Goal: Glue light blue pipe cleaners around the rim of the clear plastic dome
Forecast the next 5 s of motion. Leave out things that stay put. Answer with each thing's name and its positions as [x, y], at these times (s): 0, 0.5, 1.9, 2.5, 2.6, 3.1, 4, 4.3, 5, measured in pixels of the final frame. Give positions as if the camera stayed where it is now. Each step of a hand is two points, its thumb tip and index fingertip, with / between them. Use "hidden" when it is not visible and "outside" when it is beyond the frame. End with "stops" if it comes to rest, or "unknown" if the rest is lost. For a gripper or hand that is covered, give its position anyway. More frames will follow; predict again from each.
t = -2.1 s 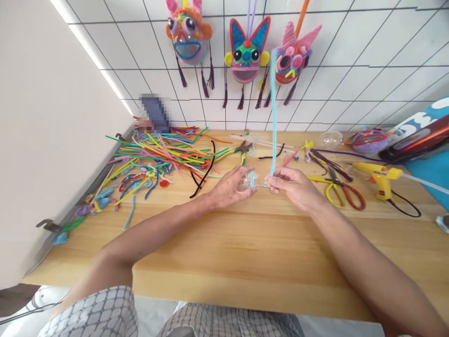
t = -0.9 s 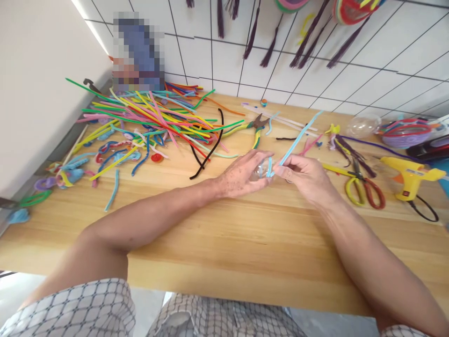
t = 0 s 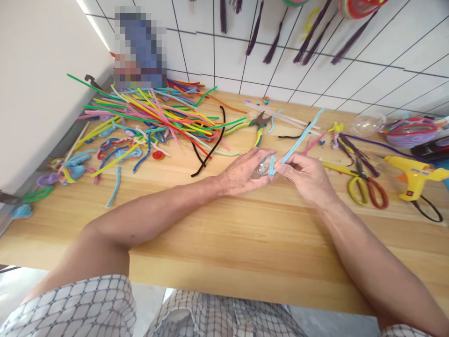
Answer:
long light blue pipe cleaner: [293, 150] [296, 149] [278, 151] [276, 149] [277, 149] [277, 149] [275, 148] [274, 148] [271, 147]
right hand: [271, 164]/[277, 170] [269, 166]/[276, 169] [273, 165]/[276, 160] [275, 171]/[271, 161] [274, 170]/[272, 161] [273, 171]/[271, 161] [274, 172]/[272, 160] [274, 173]/[270, 160] [266, 177]/[269, 158]

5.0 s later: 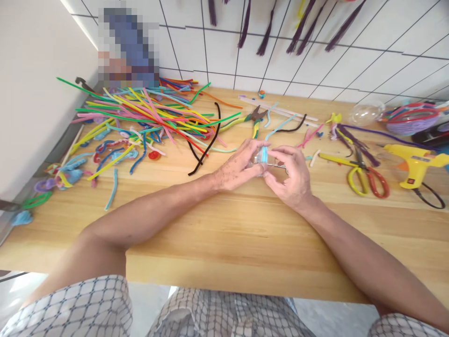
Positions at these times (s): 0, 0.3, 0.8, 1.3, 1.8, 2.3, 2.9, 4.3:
right hand: [264, 171]/[265, 152] [264, 172]/[265, 153] [266, 171]/[266, 151] [266, 174]/[270, 148] [262, 174]/[273, 145] [263, 172]/[267, 148] stops

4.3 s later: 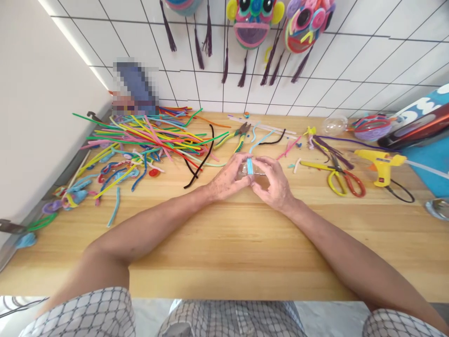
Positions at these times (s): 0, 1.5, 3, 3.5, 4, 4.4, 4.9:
long light blue pipe cleaner: [250, 154] [252, 154] [252, 153] [252, 153] [254, 152] [254, 153] [260, 147]

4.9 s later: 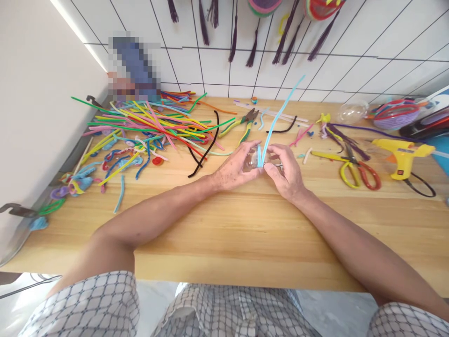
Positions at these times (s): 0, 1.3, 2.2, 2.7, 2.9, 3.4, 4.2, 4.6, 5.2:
yellow hot glue gun: [403, 154] [411, 132] [303, 144] [300, 146] [300, 146] [301, 147] stops
right hand: [265, 164]/[264, 148] [355, 137]/[367, 138] [290, 154]/[296, 156] [289, 157]/[294, 160] [288, 156]/[294, 158] [290, 157]/[296, 160] [293, 159]/[298, 160] stops

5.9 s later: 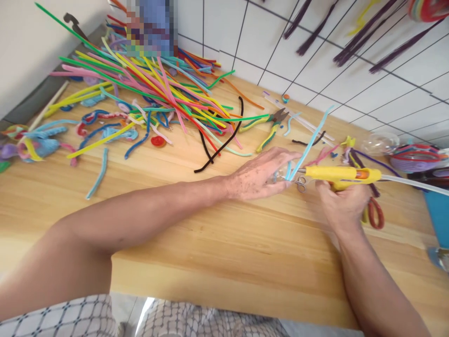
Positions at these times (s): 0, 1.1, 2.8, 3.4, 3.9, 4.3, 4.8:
long light blue pipe cleaner: [307, 150] [307, 150] [300, 152] [301, 154] [298, 152] stops
yellow hot glue gun: [342, 176] [344, 177] [420, 200] stops
right hand: [317, 181]/[322, 188] [320, 181]/[326, 188] [403, 209]/[415, 214] [297, 167]/[298, 160] [290, 168]/[296, 162] [291, 167]/[296, 161] [294, 175]/[290, 174]

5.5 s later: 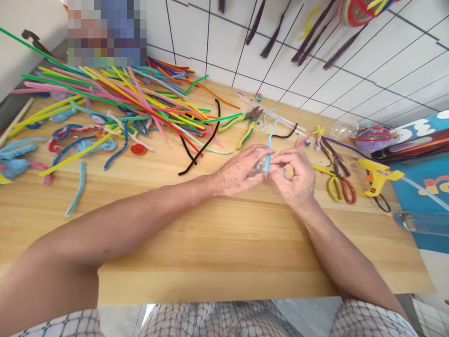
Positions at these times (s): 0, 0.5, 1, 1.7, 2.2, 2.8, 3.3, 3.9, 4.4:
left hand: [269, 177]/[278, 155] [268, 178]/[276, 149] [266, 176]/[272, 146] [267, 174]/[271, 148] [267, 174]/[271, 148] [268, 173]/[271, 147] [267, 170]/[263, 144] [266, 171]/[268, 144] [268, 173]/[269, 145]
right hand: [271, 165]/[269, 165] [270, 165]/[269, 164] [269, 165]/[270, 157] [270, 165]/[268, 157] [269, 168]/[265, 153] [269, 168]/[265, 155] [264, 171]/[263, 153] [262, 174]/[263, 156] [266, 172]/[266, 155]

